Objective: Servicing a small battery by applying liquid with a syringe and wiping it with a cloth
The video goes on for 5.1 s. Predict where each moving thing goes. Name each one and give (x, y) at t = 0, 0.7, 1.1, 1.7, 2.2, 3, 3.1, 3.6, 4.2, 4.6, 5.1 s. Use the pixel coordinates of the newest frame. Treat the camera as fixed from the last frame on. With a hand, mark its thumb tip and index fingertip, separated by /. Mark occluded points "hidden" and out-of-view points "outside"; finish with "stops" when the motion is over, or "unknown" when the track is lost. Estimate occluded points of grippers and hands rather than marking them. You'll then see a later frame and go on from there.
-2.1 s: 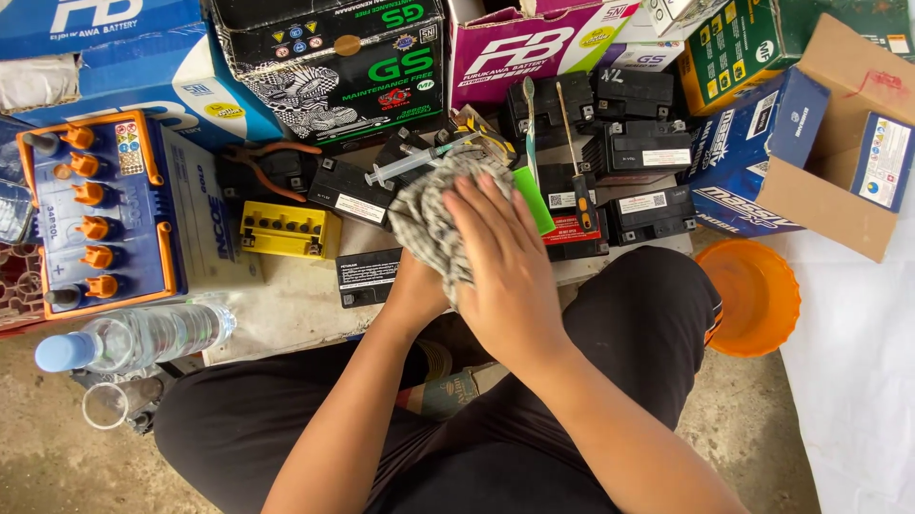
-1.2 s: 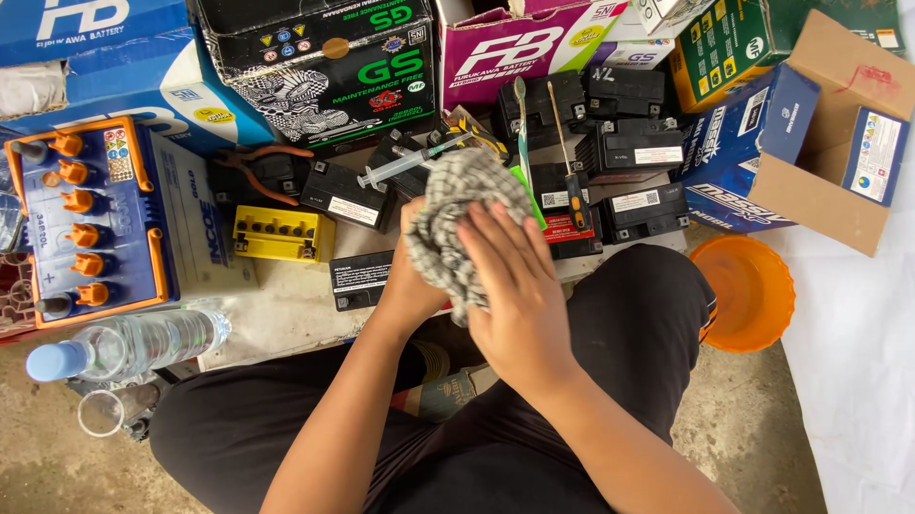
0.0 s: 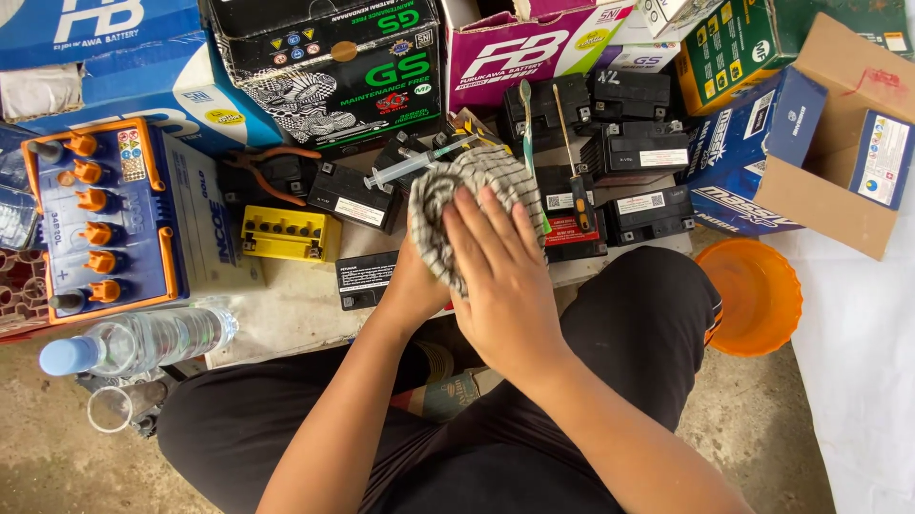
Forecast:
gray checkered cloth: (469, 210) (476, 215) (523, 200) (517, 196) (469, 166) (495, 218) (513, 197) (478, 231) (471, 228) (505, 199) (496, 223)
right hand: (450, 266)/(443, 207) (455, 276)/(445, 215) (506, 249)/(511, 186) (505, 243)/(514, 175) (436, 211)/(440, 134) (496, 281)/(481, 231) (509, 242)/(507, 184) (462, 308)/(453, 254) (446, 295)/(437, 240) (486, 247)/(497, 192) (476, 306)/(483, 250)

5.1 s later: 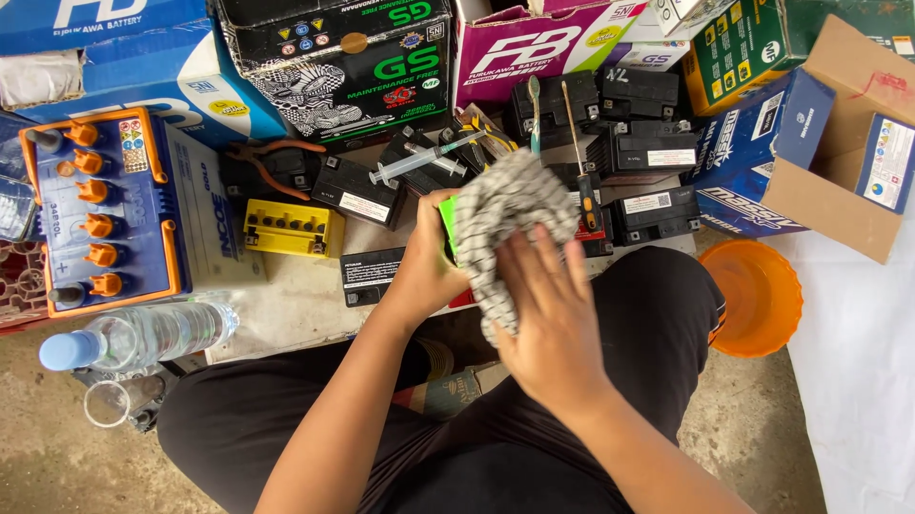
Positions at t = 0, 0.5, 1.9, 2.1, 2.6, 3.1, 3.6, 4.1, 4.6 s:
gray checkered cloth: (508, 221) (482, 211) (526, 247) (507, 210) (510, 228) (511, 221) (525, 219) (515, 249) (519, 234)
right hand: (486, 304)/(494, 248) (417, 283)/(446, 204) (512, 243)/(541, 214) (508, 179)/(501, 159) (480, 223)/(465, 193) (411, 245)/(420, 189) (488, 183)/(489, 151) (513, 236)/(505, 192) (455, 260)/(444, 217)

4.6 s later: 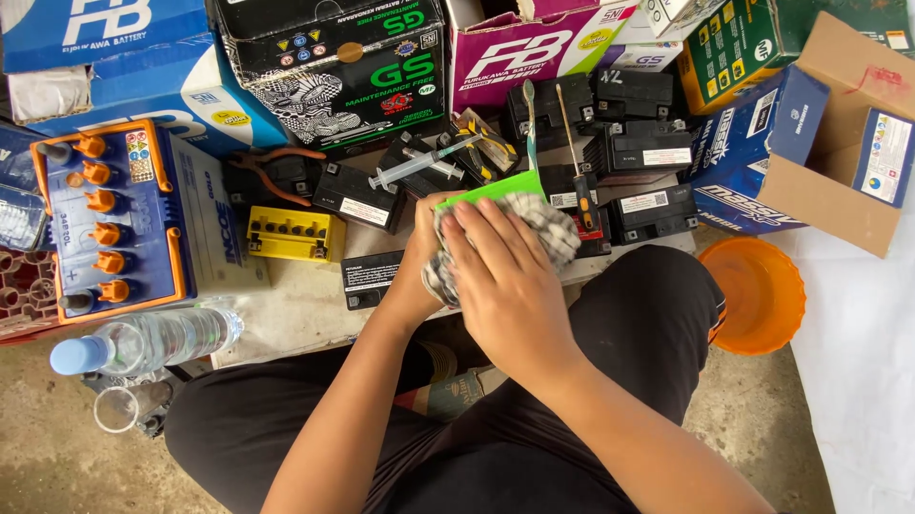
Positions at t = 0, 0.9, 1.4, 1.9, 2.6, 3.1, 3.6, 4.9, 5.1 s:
gray checkered cloth: (515, 236) (505, 229) (511, 221) (506, 227) (502, 237) (508, 207) (487, 205) (493, 234) (515, 221)
right hand: (452, 262)/(441, 219) (476, 217)/(477, 166) (516, 183)/(513, 150) (512, 180)/(505, 147) (510, 183)/(503, 158) (506, 188)/(504, 162) (435, 209)/(456, 171) (477, 264)/(462, 246) (504, 219)/(491, 201)

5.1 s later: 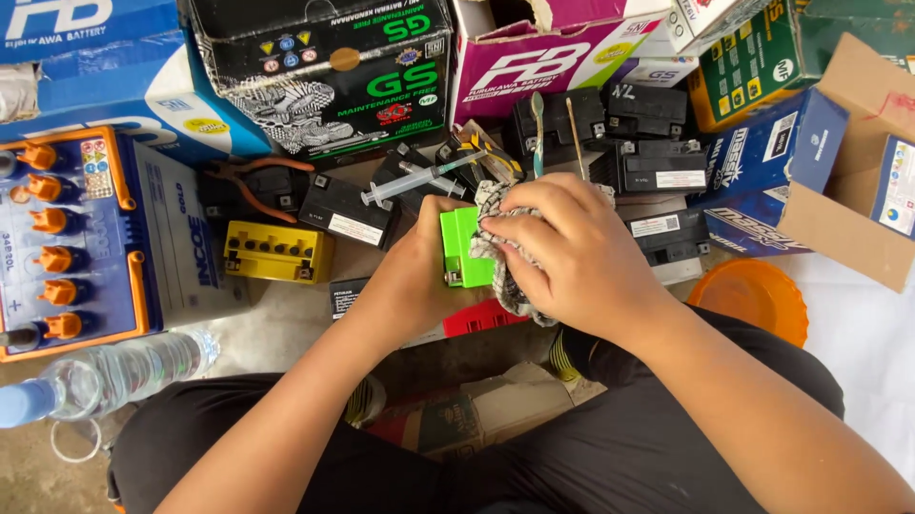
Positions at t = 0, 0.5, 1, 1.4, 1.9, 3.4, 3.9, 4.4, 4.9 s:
small green battery: (493, 243) (497, 244) (500, 239) (502, 244) (491, 247) (501, 240) (511, 233) (484, 258) (476, 256)
gray checkered cloth: (518, 248) (512, 255) (494, 242) (505, 265) (524, 238) (607, 235) (624, 192) (549, 231) (508, 252)
left hand: (480, 298)/(462, 217) (483, 311)/(464, 221) (468, 289)/(461, 224) (470, 299)/(459, 223) (481, 305)/(458, 221) (520, 282)/(520, 188) (517, 283)/(477, 190) (479, 310)/(438, 223) (474, 311)/(445, 224)
right hand: (505, 246)/(492, 227) (499, 275)/(484, 259) (465, 260)/(458, 244) (484, 291)/(472, 275) (508, 249)/(499, 236) (587, 195)/(584, 183) (631, 137)/(639, 107) (585, 199)/(588, 146) (492, 241)/(495, 223)

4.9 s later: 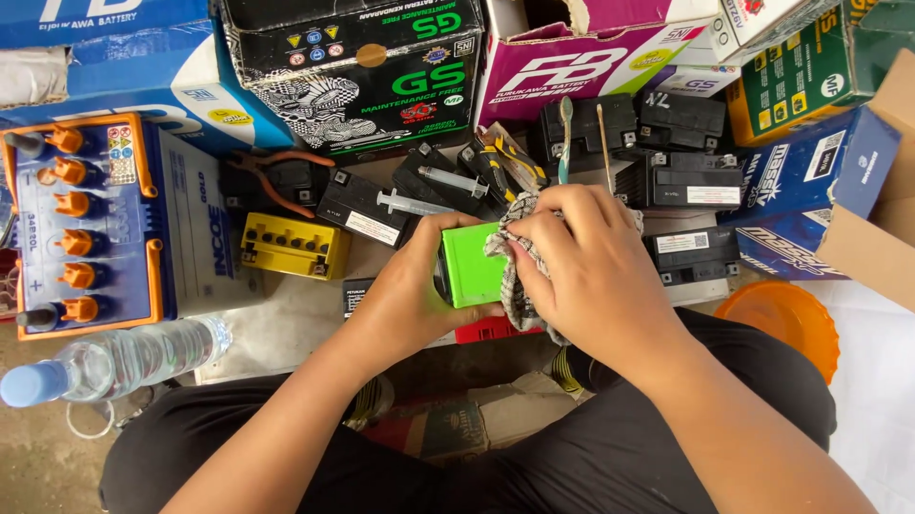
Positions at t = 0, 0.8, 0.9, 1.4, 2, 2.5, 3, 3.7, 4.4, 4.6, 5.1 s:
small green battery: (496, 261) (495, 263) (503, 258) (502, 259) (505, 257) (501, 254) (499, 266) (500, 262) (504, 261) (517, 252) (508, 260)
gray checkered cloth: (530, 260) (501, 253) (487, 250) (525, 253) (537, 251) (544, 252) (534, 262) (525, 237) (527, 236) (493, 260) (551, 252)
left hand: (491, 317)/(467, 226) (473, 321)/(464, 232) (473, 318)/(464, 235) (485, 314)/(467, 226) (491, 309)/(466, 227) (485, 305)/(462, 224) (483, 319)/(463, 237) (480, 310)/(463, 229) stops
right hand: (515, 248)/(520, 229) (472, 252)/(464, 230) (441, 268)/(434, 240) (519, 251)/(523, 194) (537, 240)/(528, 213) (538, 235)/(533, 207) (536, 262)/(530, 234) (525, 256)/(518, 224) (522, 257)/(506, 222) (489, 290)/(475, 250) (556, 263)/(545, 221)

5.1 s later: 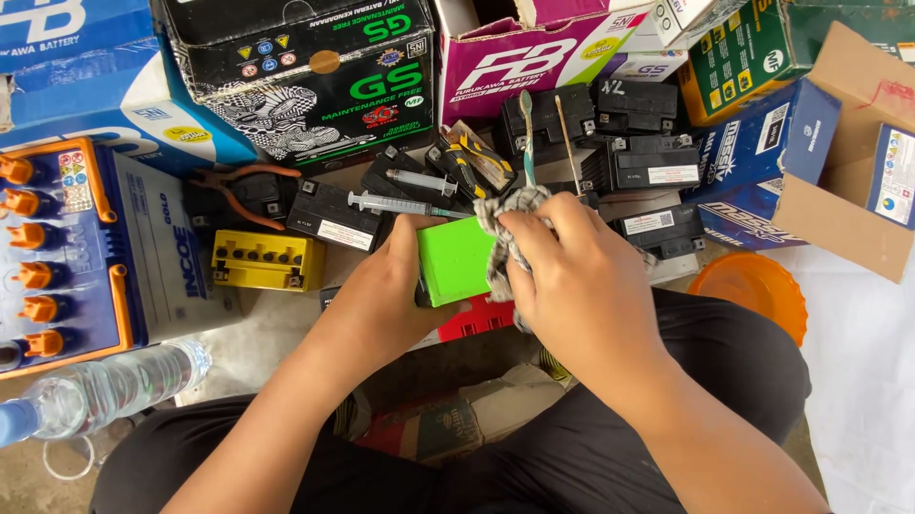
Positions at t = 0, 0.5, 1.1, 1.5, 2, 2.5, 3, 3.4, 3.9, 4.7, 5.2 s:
gray checkered cloth: (515, 246) (533, 240) (531, 258) (522, 243) (518, 276) (487, 291) (456, 267) (499, 246) (474, 290) (468, 290) (557, 308)
right hand: (522, 256)/(505, 216) (544, 246)/(528, 206) (541, 251)/(528, 224) (533, 237)/(520, 204) (523, 271)/(504, 239) (488, 306)/(471, 277) (451, 295)/(439, 266) (497, 257)/(486, 226) (479, 304)/(464, 284) (477, 313)/(460, 288) (556, 288)/(545, 267)

